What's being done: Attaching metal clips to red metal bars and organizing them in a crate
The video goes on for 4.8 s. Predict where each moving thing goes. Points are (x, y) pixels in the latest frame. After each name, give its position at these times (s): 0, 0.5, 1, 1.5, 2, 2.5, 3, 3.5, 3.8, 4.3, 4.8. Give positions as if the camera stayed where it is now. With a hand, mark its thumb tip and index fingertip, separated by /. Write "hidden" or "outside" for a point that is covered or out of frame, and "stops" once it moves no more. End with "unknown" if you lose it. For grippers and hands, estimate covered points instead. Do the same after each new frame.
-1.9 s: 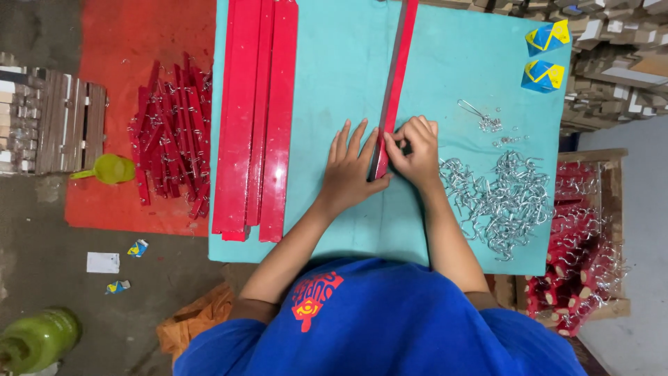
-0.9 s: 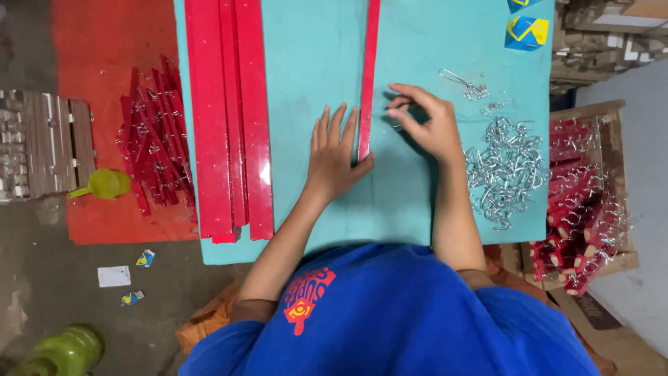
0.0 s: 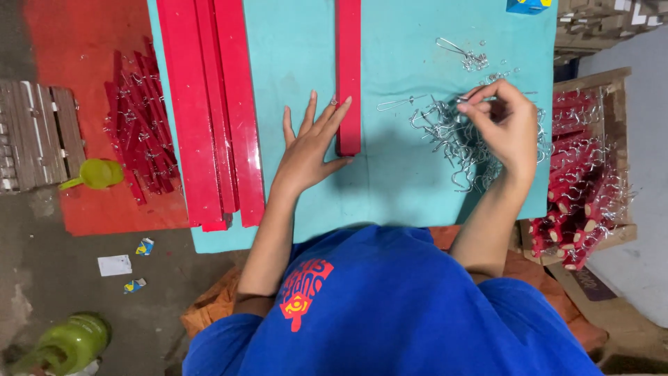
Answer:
red bar: (349, 68) (350, 80) (351, 82) (350, 81) (351, 76) (351, 77) (351, 86) stops
metal hook clip: (462, 101) (366, 137) (373, 137) (360, 139) (365, 140) (363, 159) stops
metal hook clip: hidden hidden hidden hidden hidden (449, 115) (470, 99) (379, 101) (366, 101) (355, 102) (360, 113)
left hand: (351, 166)/(351, 100) (353, 162)/(351, 100) (352, 163)/(351, 101) (352, 163)/(351, 101) (355, 162)/(352, 103) (354, 171)/(352, 112) (355, 180)/(352, 126) (363, 181)/(353, 128) (365, 179)/(359, 132) stops
right hand: (457, 109)/(468, 107) (367, 141)/(368, 131) (373, 136)/(379, 134) (360, 139)/(364, 139) (360, 149)/(365, 136) (436, 122)/(443, 111) (459, 104)/(467, 77) (381, 100)/(385, 77) (374, 100)/(375, 82) (370, 100)/(368, 86) (363, 99)/(355, 90)

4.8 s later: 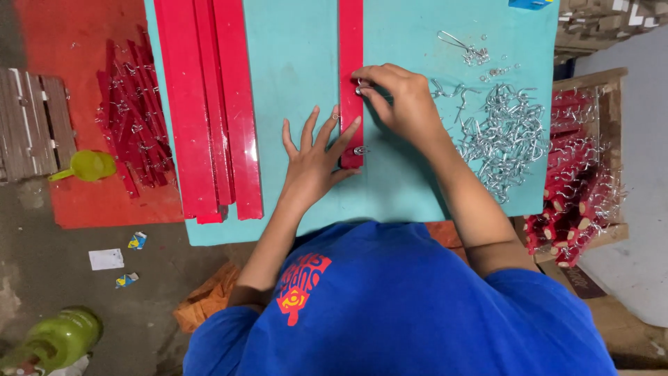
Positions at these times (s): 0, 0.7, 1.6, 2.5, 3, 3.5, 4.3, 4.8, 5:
red bar: (351, 73) (352, 76) (350, 64) (354, 76) (355, 86) stops
metal hook clip: (362, 87) (375, 98) (357, 75) (358, 119) stops
metal hook clip: hidden hidden hidden (443, 88) (459, 79) (427, 53) (368, 55) (346, 55) (347, 50)
left hand: (359, 171)/(357, 124) (361, 171)/(358, 122) (359, 170)/(359, 118) (362, 179)/(357, 132) (350, 183)/(343, 132) (376, 153)/(355, 71) (371, 151)/(356, 69) (372, 152)/(346, 67) (372, 152)/(353, 75)
right hand: (362, 87)/(354, 78) (360, 92)/(362, 88) (357, 92)/(362, 91) (444, 91)/(451, 75) (467, 84)/(466, 76) (426, 59)/(424, 48) (369, 56)/(369, 58) (365, 62)/(360, 64) (360, 61)/(356, 51)

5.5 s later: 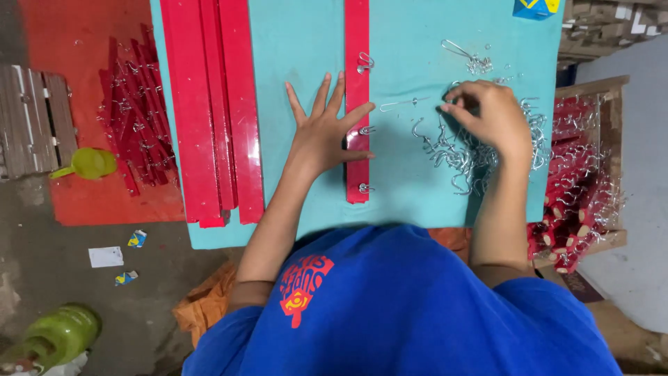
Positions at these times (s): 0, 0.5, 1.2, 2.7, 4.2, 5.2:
metal hook clip: (451, 99) (432, 76) (385, 5) (375, 1) outside hidden
left hand: (369, 160)/(372, 108) (373, 158)/(375, 117) (383, 99)/(361, 29) (378, 96)/(354, 24) stops
right hand: (443, 110)/(448, 101) (444, 86)/(440, 84) (379, 2)/(383, 10) (367, 4)/(375, 12) (359, 8)/(361, 11) (379, 12)/(383, 11)

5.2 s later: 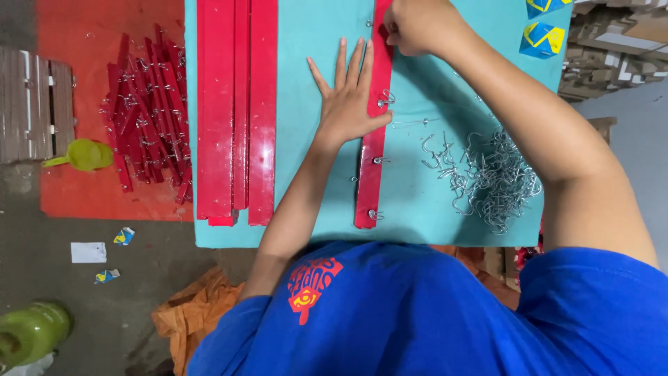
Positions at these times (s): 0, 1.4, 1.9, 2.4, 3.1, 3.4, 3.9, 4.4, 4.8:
metal hook clip: hidden (458, 86) (411, 50) (394, 39) outside outside outside outside outside
left hand: (390, 113)/(371, 43) (402, 125)/(396, 53) (391, 52)/(387, 62) (366, 28)/(369, 41) (398, 81)/(381, 23) (396, 85)/(383, 27) (396, 84)/(384, 26) (394, 86)/(385, 27) (388, 88)/(384, 22)
right hand: (396, 38)/(399, 38) (460, 90)/(457, 88) (420, 52)/(415, 53) (385, 55)/(388, 34) outside outside outside outside outside

